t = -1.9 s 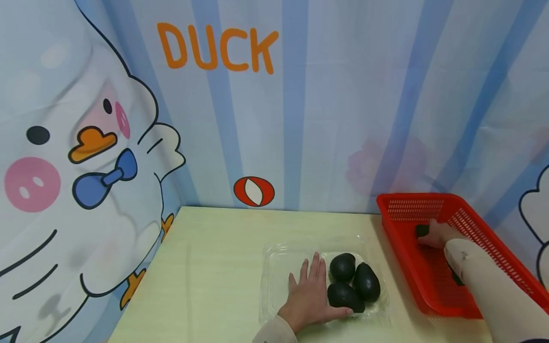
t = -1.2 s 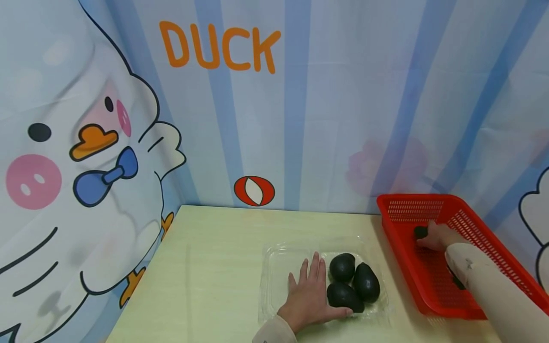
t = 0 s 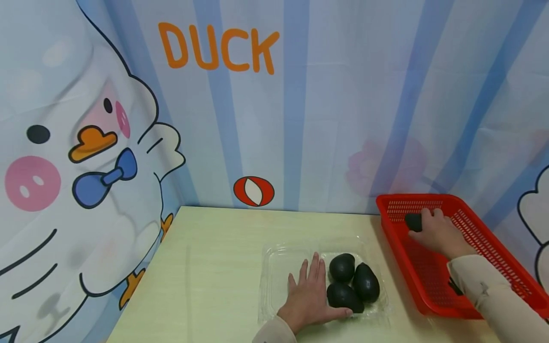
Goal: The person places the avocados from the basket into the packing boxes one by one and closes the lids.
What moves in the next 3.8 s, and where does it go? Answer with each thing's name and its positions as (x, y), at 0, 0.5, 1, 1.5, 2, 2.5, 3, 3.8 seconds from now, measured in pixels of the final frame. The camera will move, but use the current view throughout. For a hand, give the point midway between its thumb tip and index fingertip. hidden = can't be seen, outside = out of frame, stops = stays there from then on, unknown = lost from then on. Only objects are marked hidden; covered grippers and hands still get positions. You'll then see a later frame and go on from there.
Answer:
dark green avocado: (415, 222) (415, 221) (416, 223) (416, 226) (414, 228) (411, 232) (399, 236) (365, 242)
right hand: (404, 219) (402, 218) (402, 222) (401, 224) (399, 225) (394, 228) (384, 231) (354, 237)

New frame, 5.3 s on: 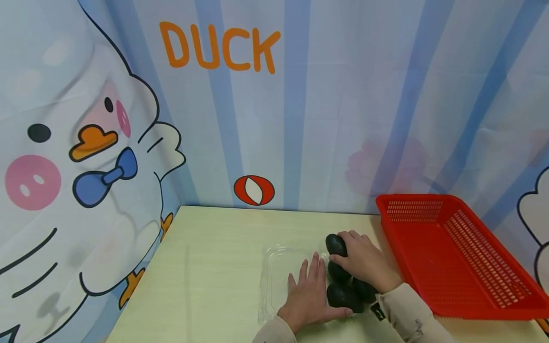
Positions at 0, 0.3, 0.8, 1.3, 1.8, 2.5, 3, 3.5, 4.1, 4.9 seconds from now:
dark green avocado: (337, 246) (337, 241) (339, 241) (337, 245) (334, 251) (340, 252) (348, 288) stops
clear plastic clamshell box: (323, 281) (323, 281) (323, 281) (323, 281) (323, 281) (323, 281) (323, 281) (321, 281) (316, 271) (315, 270)
right hand: (329, 240) (331, 236) (332, 235) (328, 238) (328, 250) (344, 250) (356, 249) (362, 250) (362, 253) (364, 270)

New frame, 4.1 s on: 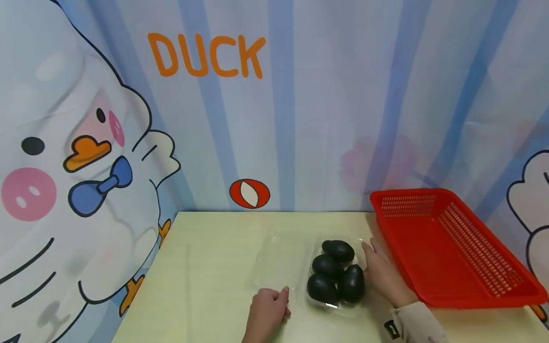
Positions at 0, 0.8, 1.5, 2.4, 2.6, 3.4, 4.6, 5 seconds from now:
clear plastic clamshell box: (312, 270) (311, 269) (319, 267) (320, 270) (321, 275) stops
left hand: (287, 288) (273, 254) (287, 231) (281, 234) (281, 250) (280, 274) (283, 292) (282, 292)
right hand: (357, 250) (359, 267) (355, 286) (360, 273) (361, 268) (357, 280) stops

